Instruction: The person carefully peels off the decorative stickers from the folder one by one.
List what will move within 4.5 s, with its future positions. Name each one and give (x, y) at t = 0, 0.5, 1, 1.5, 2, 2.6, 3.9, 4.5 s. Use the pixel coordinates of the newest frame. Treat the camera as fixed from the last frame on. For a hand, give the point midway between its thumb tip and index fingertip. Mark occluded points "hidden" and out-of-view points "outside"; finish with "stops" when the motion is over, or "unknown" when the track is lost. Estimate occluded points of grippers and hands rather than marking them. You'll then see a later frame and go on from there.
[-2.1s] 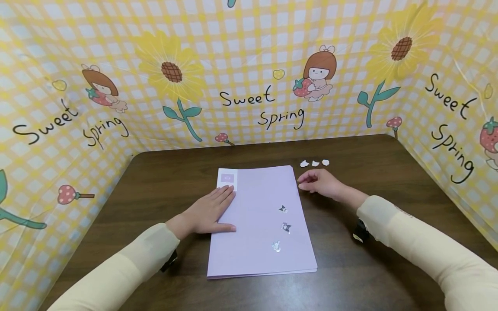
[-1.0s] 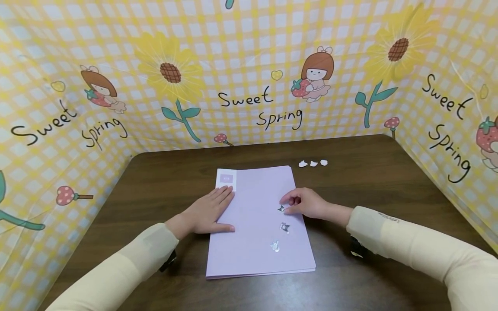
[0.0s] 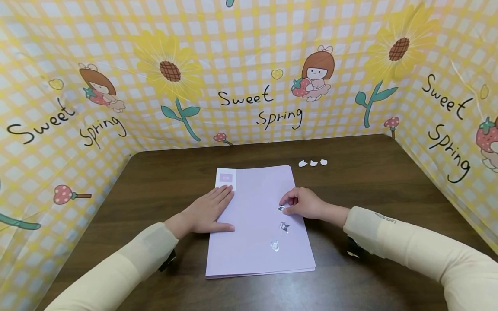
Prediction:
small dark cartoon sticker: (281, 208) (281, 208) (281, 208) (281, 210) (280, 210) (281, 208) (295, 190) (313, 176)
right hand: (273, 209) (273, 210) (273, 209) (274, 210) (273, 210) (274, 208) (286, 190) (306, 177)

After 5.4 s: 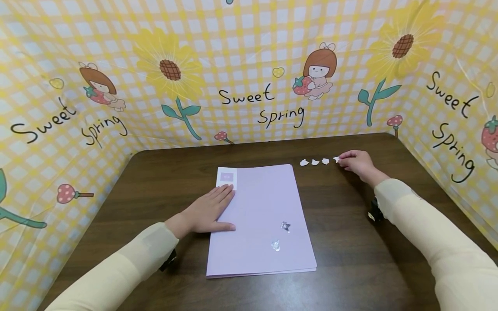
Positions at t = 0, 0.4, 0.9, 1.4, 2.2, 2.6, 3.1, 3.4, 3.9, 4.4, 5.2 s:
right hand: (328, 159) (328, 161) (327, 161) (327, 161) (327, 160) (319, 162) (297, 182) (286, 199) (278, 218) (276, 224) (276, 226)

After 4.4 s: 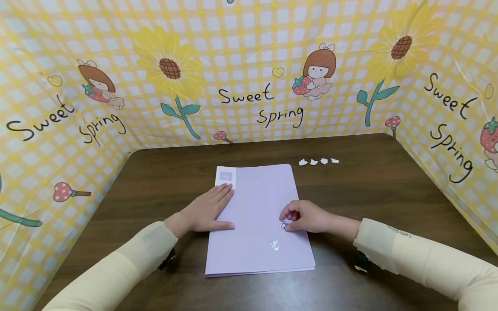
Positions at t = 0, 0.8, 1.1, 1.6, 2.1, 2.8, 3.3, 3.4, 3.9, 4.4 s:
dark purple cartoon sticker: (283, 225) (283, 225) (284, 225) (284, 224) (283, 224) (284, 218) (289, 207) (289, 205) (300, 188) (324, 170)
right hand: (275, 224) (275, 226) (275, 226) (275, 227) (275, 223) (276, 218) (281, 207) (281, 205) (293, 189) (316, 171)

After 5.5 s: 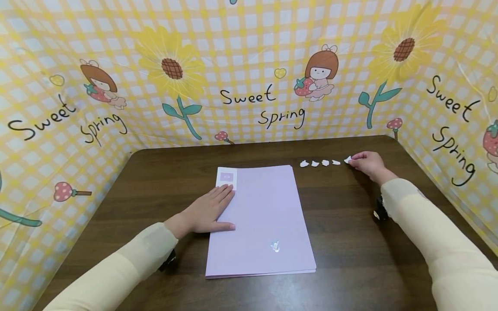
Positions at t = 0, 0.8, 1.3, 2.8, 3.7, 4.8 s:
right hand: (340, 161) (340, 162) (340, 162) (315, 170) (273, 225) (265, 245)

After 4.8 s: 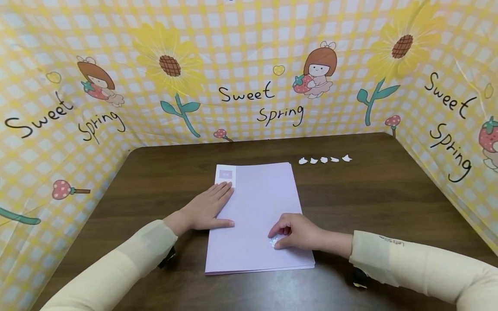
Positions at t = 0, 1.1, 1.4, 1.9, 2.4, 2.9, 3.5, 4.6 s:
pale shiny cartoon sticker: (275, 240) (275, 241) (275, 241) (275, 242) (275, 243) (273, 242) (275, 243) (287, 207)
right hand: (264, 242) (265, 243) (266, 243) (265, 243) (265, 244) (265, 243) (267, 245) (281, 208)

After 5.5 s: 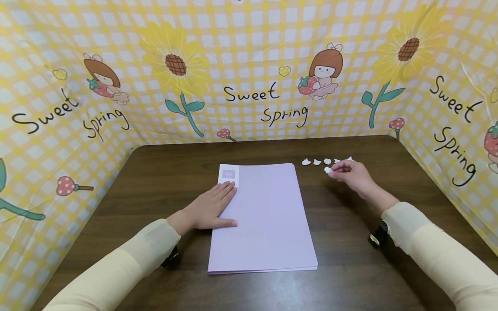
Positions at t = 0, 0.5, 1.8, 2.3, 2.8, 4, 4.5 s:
pale shiny cartoon sticker: (328, 170) (352, 160) (361, 161) (362, 160) (362, 160) (361, 162) hidden
right hand: (321, 172) (344, 161) (353, 162) (353, 162) (353, 162) (352, 161) (347, 156)

